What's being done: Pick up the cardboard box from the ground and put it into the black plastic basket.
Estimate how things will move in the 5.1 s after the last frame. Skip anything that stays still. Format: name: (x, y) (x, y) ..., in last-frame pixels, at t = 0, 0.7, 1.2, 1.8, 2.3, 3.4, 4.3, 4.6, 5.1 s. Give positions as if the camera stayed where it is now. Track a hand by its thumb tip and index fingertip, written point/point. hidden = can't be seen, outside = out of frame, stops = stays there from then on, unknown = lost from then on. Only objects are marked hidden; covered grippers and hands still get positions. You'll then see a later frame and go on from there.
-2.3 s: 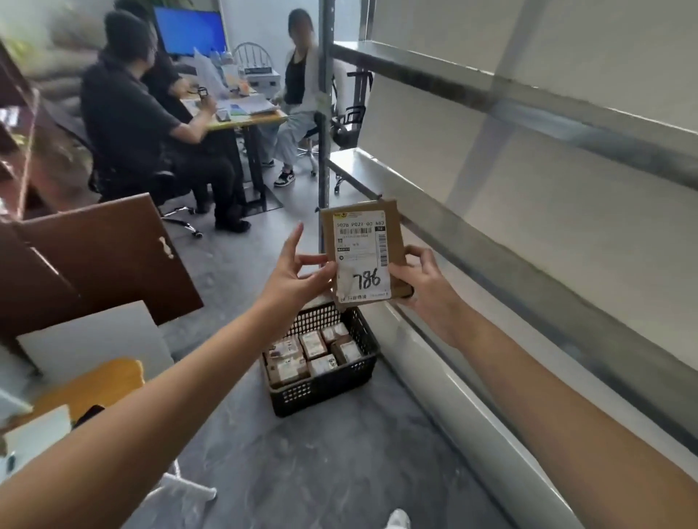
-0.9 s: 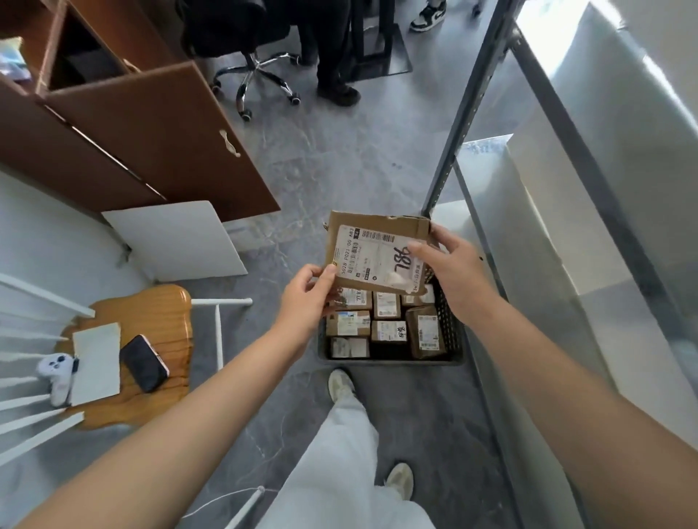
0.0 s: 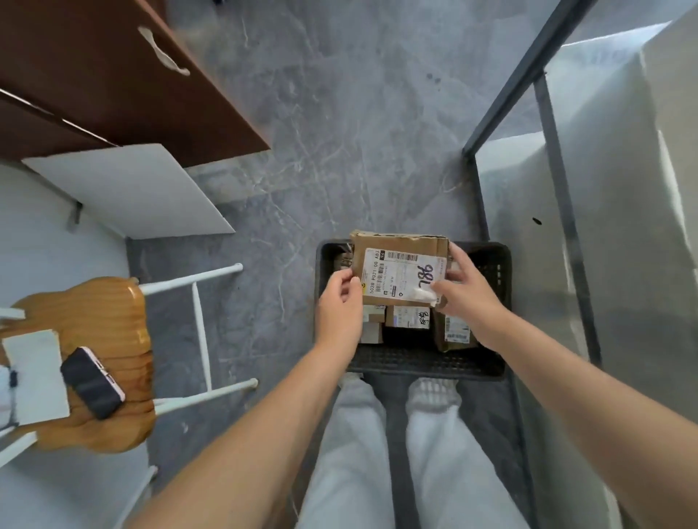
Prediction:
cardboard box with label marked 786: (400, 268) (368, 272) (354, 269) (368, 273) hidden hidden hidden hidden hidden
left hand: (356, 277)/(358, 270) (345, 277)/(339, 272) (355, 295)/(341, 272) (347, 244)/(335, 215) unknown
right hand: (434, 288)/(437, 241) (385, 282)/(392, 262) (369, 281)/(380, 261) (380, 239)/(380, 223) unknown

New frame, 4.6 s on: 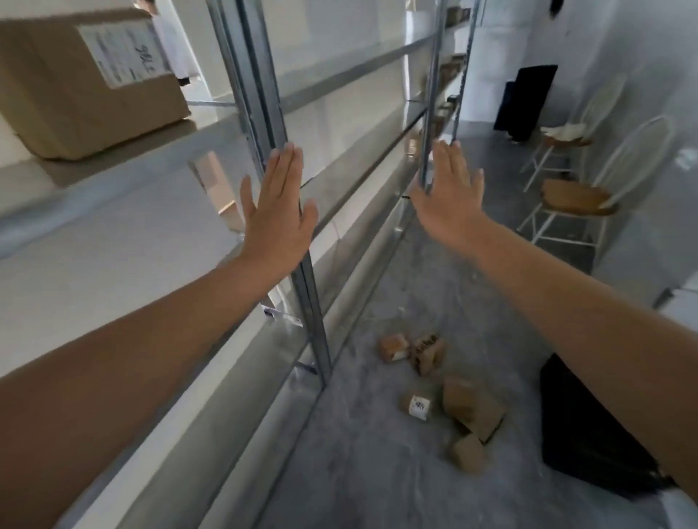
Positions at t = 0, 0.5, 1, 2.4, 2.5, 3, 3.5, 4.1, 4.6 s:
small cardboard box with scribbled yellow-corner label: (416, 406) (416, 406) (416, 406) (416, 406) (422, 402) (422, 337) (412, 194) (327, 175) (209, 238)
left hand: (306, 199)/(294, 150) (360, 222)/(358, 190) (400, 247)/(400, 221) (404, 396)/(402, 399) (406, 398)/(410, 404) (406, 337)/(414, 337) (392, 200)/(395, 194) (304, 196)/(301, 177) (188, 272)/(166, 252)
right hand: (416, 181)/(438, 139) (439, 235)/(468, 207) (472, 272)/(500, 255) (428, 417)/(436, 416) (429, 416)/(432, 413) (431, 350)/(431, 344) (427, 206)/(424, 197) (353, 164)/(351, 168) (237, 202)/(225, 219)

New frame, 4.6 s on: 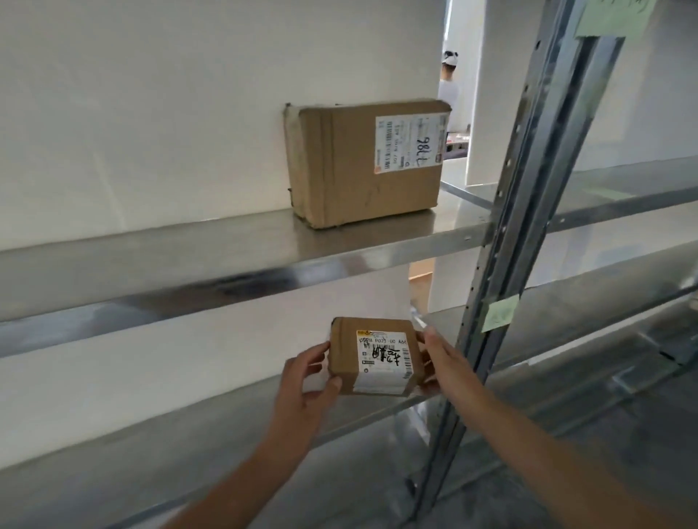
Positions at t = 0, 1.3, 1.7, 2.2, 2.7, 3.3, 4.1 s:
small cardboard box with scribbled yellow-corner label: (375, 356) (193, 524) outside hidden hidden hidden hidden
left hand: (334, 382)/(327, 349) outside outside unknown
right hand: (427, 326)/(404, 337) (139, 422)/(125, 468) outside unknown

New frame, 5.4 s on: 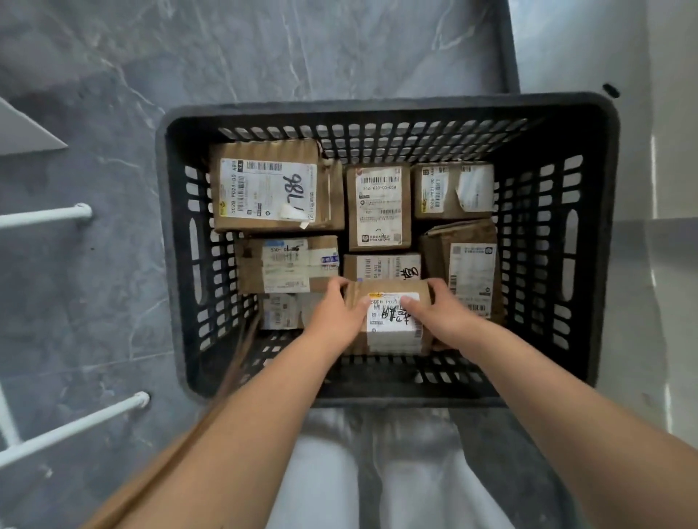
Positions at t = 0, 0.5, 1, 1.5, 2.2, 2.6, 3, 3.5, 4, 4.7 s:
small cardboard box with scribbled yellow-corner label: (387, 317) (389, 312) (388, 308) (388, 312) (388, 312) (395, 314) (483, 435) hidden hidden hidden
left hand: (368, 295)/(351, 283) (360, 285)/(351, 295) (358, 297)/(355, 286) (368, 311)/(346, 302) (369, 311)/(356, 319) (376, 314)/(363, 306) (489, 171)/(435, 48) unknown
right hand: (402, 295)/(418, 282) (404, 287)/(416, 275) (414, 302)/(421, 276) (402, 324)/(423, 276) (417, 300)/(416, 307) (415, 315)/(414, 315) (618, 178)/outside unknown

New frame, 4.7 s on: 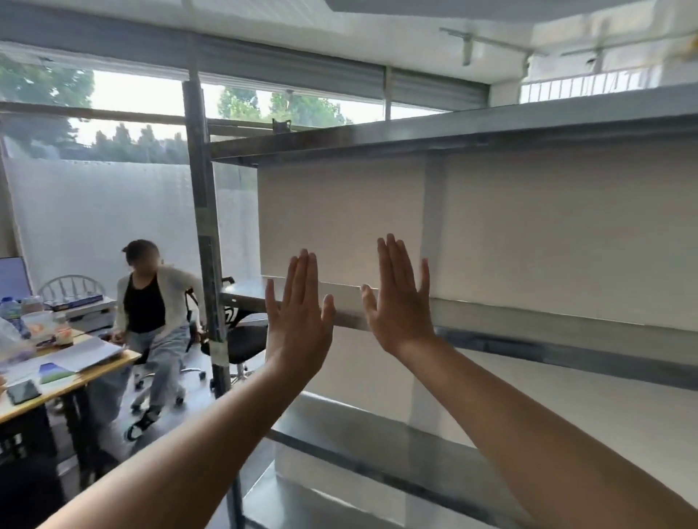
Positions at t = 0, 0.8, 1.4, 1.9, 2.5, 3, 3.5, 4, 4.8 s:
left hand: (327, 296)/(308, 256) outside unknown
right hand: (364, 282)/(384, 239) outside unknown

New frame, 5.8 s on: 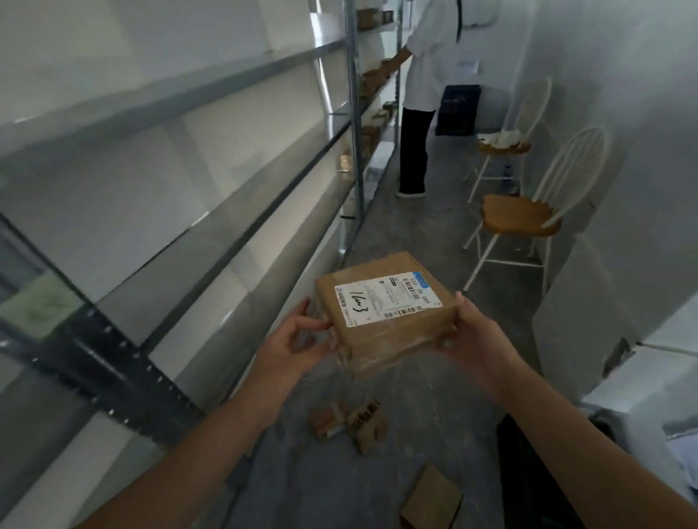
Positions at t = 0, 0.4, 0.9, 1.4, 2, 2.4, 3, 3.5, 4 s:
cardboard box with blue-corner label marked 16-3: (386, 309) (256, 359) outside hidden hidden hidden hidden hidden hidden
left hand: (342, 344)/(330, 329) (230, 481)/(161, 373) unknown
right hand: (454, 298)/(433, 305) (324, 292)/(292, 301) outside unknown

